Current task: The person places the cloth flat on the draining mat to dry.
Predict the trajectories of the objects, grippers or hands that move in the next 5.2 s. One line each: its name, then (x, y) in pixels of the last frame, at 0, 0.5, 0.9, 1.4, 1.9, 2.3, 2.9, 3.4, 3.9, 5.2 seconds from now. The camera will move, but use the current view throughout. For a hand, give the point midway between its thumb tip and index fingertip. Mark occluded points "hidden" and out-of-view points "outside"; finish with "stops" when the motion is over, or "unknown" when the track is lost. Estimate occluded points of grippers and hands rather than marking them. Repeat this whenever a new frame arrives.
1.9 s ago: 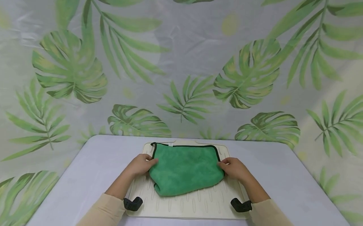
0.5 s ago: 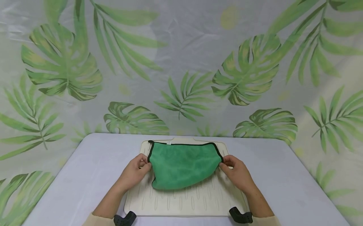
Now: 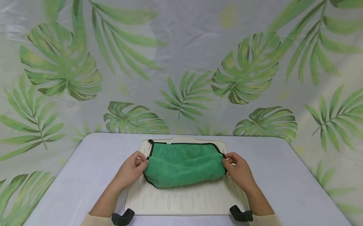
green cloth with black trim: (185, 164) (185, 172) (184, 171) (185, 167) (185, 175) (185, 176) (185, 177) (186, 177) (185, 175) (185, 174)
left hand: (151, 161) (150, 175) (149, 185) (150, 169) (151, 187) (151, 192) (157, 167) (159, 145) (159, 143) (164, 151)
right hand: (224, 158) (224, 172) (225, 183) (223, 167) (224, 180) (221, 172) (219, 162) (213, 148) (215, 146) (212, 152)

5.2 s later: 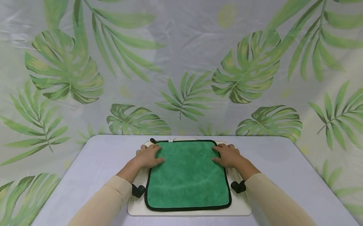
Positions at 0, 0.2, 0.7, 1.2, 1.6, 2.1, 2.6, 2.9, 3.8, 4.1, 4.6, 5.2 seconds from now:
left hand: (166, 152) (169, 159) (163, 179) (159, 199) (157, 210) (155, 211) (164, 192) (156, 192) (166, 191) (172, 183) (168, 183) (169, 177)
right hand: (214, 152) (215, 159) (219, 175) (220, 181) (223, 186) (228, 192) (214, 192) (224, 192) (220, 185) (211, 171) (210, 168) (206, 172)

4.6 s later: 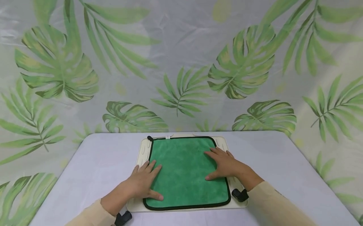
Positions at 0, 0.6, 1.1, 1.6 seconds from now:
left hand: (166, 180) (167, 173) (163, 170) unknown

